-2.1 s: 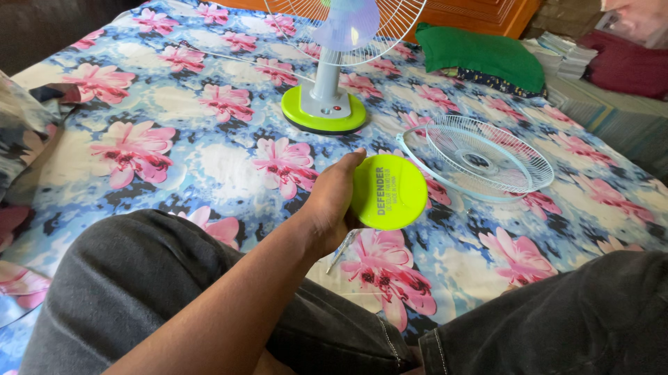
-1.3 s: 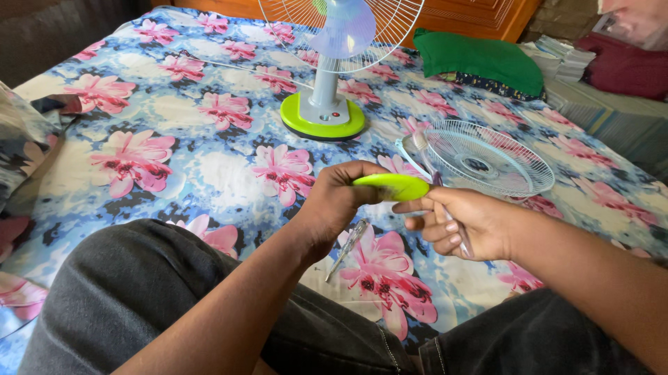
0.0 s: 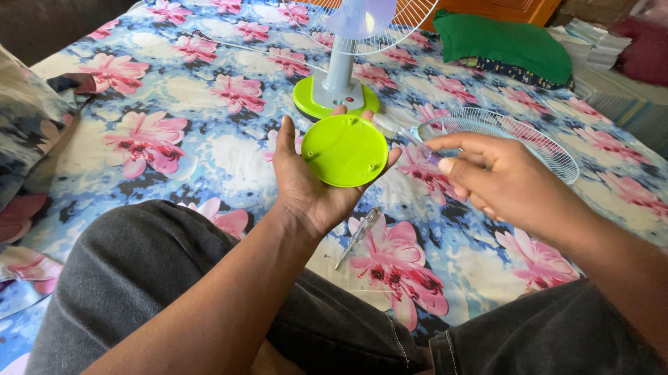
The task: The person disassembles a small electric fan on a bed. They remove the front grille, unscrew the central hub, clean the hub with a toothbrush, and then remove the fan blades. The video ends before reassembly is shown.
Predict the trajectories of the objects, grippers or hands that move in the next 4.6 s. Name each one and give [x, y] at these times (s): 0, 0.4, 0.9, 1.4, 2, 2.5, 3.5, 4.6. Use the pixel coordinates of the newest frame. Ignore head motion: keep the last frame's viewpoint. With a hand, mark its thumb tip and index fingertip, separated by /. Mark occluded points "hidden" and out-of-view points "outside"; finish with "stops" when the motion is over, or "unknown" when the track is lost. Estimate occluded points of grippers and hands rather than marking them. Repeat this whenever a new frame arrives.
round lime-green fan badge cap: [344, 151] [336, 148] [334, 149] [343, 156] [353, 164] [372, 164] [362, 180] [347, 165]
purple toothbrush: [426, 152] [420, 180] [417, 182] [418, 182] [417, 165] [469, 116] [387, 196] [385, 187]
left hand: [283, 124]/[344, 105] [275, 122]/[334, 99] [276, 124]/[332, 104] [285, 124]/[347, 111] [300, 125]/[361, 120] [312, 108]/[393, 115] [328, 143]/[374, 135] [315, 135]/[340, 146]
right hand: [443, 165]/[429, 152] [433, 188]/[412, 172] [431, 193]/[414, 177] [433, 191]/[409, 178] [423, 176]/[410, 156] [450, 134]/[440, 139] [400, 203]/[383, 183] [396, 201]/[380, 183]

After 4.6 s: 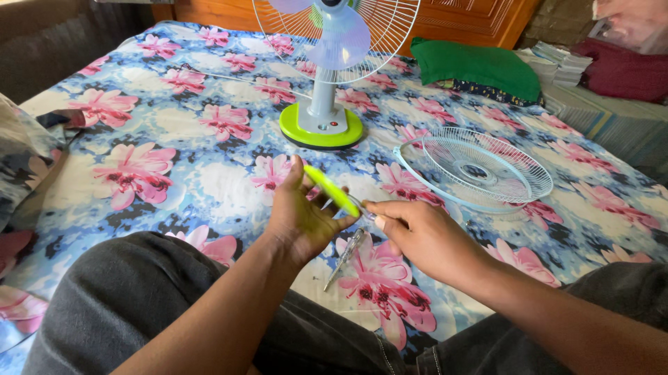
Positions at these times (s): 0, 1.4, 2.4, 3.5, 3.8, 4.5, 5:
round lime-green fan badge cap: [331, 191] [363, 191] [375, 209] [377, 205] [378, 207] [374, 219] [375, 217]
purple toothbrush: [367, 210] [391, 196] [401, 177] [402, 174] [404, 175] [395, 182] [396, 179]
left hand: [299, 164]/[324, 172] [353, 192]/[353, 165] [365, 192]/[372, 190] [355, 175]/[366, 193] [356, 179]/[368, 196] [363, 183]/[364, 200] [359, 183]/[364, 200]
right hand: [378, 223]/[363, 206] [391, 204]/[379, 180] [395, 198]/[404, 189] [393, 199]/[407, 195] [393, 201]/[406, 198] [385, 212]/[398, 201] [386, 212]/[400, 202]

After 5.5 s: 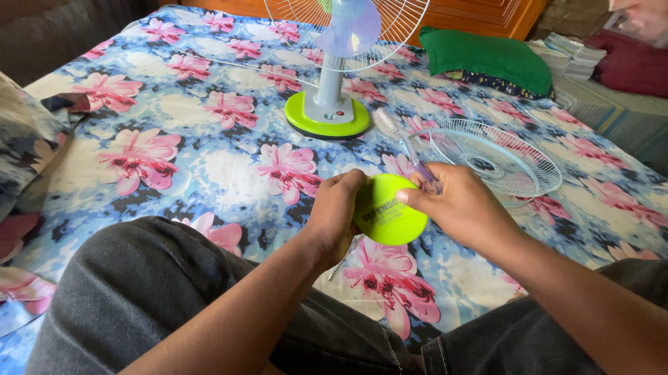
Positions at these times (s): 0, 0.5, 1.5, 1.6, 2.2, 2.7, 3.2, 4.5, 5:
round lime-green fan badge cap: [390, 209] [407, 168] [390, 171] [390, 167] [382, 178] [385, 186] [387, 204] [471, 152] [471, 152]
purple toothbrush: [417, 165] [458, 170] [426, 168] [405, 185] [409, 168] [421, 169] [453, 203] [415, 214] [423, 212]
clear tester screwdriver: [338, 266] [338, 266] [338, 266] [338, 266] [338, 266] [338, 266] [338, 266] [354, 236] [389, 218]
left hand: [364, 175]/[377, 183] [396, 199]/[387, 147] [364, 177]/[375, 173] [363, 175]/[371, 174] [366, 185]/[368, 164] [364, 190]/[364, 178] [360, 198]/[359, 209] [336, 249]/[337, 246] [383, 221]/[384, 241]
right hand: [404, 194]/[414, 194] [440, 163]/[441, 175] [420, 183]/[411, 158] [412, 197]/[401, 169] [416, 185]/[404, 154] [421, 180]/[420, 178] [423, 184]/[432, 195] [405, 221]/[407, 223] [400, 193]/[403, 205]

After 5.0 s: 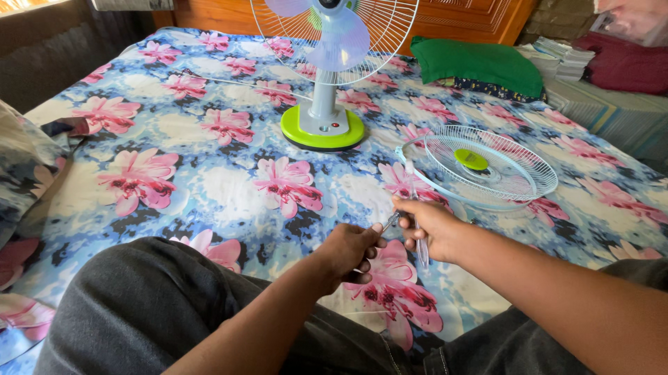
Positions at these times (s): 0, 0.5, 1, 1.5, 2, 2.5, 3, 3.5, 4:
purple toothbrush: [417, 221] [415, 222] [477, 219] [470, 209] [461, 197] [461, 197] hidden hidden hidden
clear tester screwdriver: [385, 227] [399, 235] [446, 226] [446, 226] [446, 226] [446, 226] hidden hidden hidden
table fan with lime-green base: [326, 79] [326, 79] [326, 79] [326, 79] [326, 79] [322, 52] [328, 53] [331, 69] [333, 65]
translucent blue three-blade propeller: [332, 15] [332, 15] [332, 15] [332, 15] [332, 15] outside outside outside outside
black blade-locking knob: [329, 2] [329, 2] [329, 2] [329, 2] [329, 2] outside outside [340, 1] [359, 10]
left hand: [380, 230]/[382, 250] [385, 255]/[382, 267] [390, 256]/[378, 268] [373, 253]/[369, 263] [273, 89]/[277, 100] [241, 37]/[245, 44] [238, 28]/[227, 30] outside outside
right hand: [396, 201]/[399, 212] [404, 213]/[400, 221] [462, 222]/[465, 220] [443, 222]/[442, 224] [416, 68]/[428, 53] [404, 0]/outside outside outside outside

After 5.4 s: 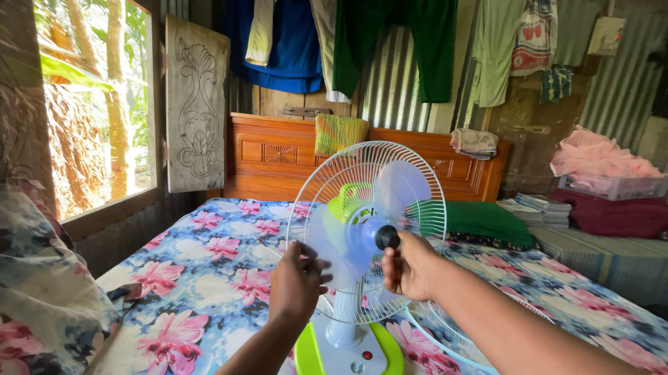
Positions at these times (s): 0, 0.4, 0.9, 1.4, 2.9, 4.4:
left hand: [319, 260]/[316, 256] [315, 260]/[313, 260] [311, 261]/[308, 260] [310, 263]/[306, 262] [317, 271]/[312, 273] [320, 277]/[316, 276]
right hand: [394, 233]/[389, 254] [391, 255]/[390, 258] [396, 246]/[399, 225] [395, 260]/[396, 250] [391, 236]/[398, 263] [380, 253]/[399, 228]

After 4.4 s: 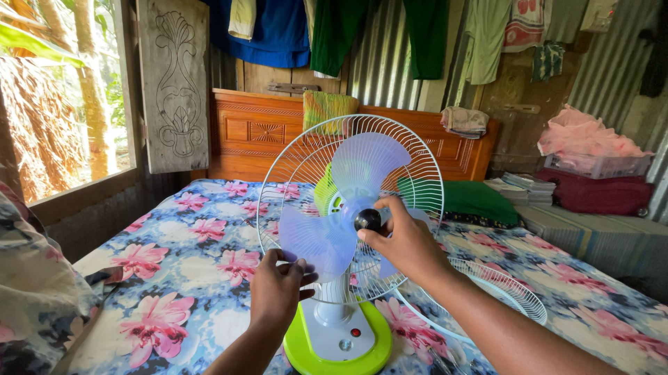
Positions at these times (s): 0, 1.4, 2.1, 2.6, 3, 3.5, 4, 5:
table fan with lime-green base: [338, 252] [338, 252] [338, 252] [338, 252] [338, 252] [338, 252] [338, 252] [303, 228]
translucent blue three-blade propeller: [360, 217] [362, 228] [365, 221] [359, 218] [365, 218] [378, 228] [424, 251] [379, 197]
black blade-locking knob: [367, 221] [482, 303] hidden hidden hidden hidden hidden [487, 314]
left hand: [301, 261]/[297, 260] [476, 337]/[448, 318] [380, 249]/[352, 229] [364, 246]/[340, 221] [366, 238]/[346, 215] [369, 238]/[358, 224] [349, 239]/[340, 222] [226, 216]/[233, 206]
right hand: [362, 235]/[382, 210] [486, 306]/[484, 311] [414, 225]/[418, 211] [371, 235]/[377, 197] [380, 238]/[390, 207] [391, 246]/[401, 219] [418, 246]/[428, 249] [387, 182]/[380, 193]

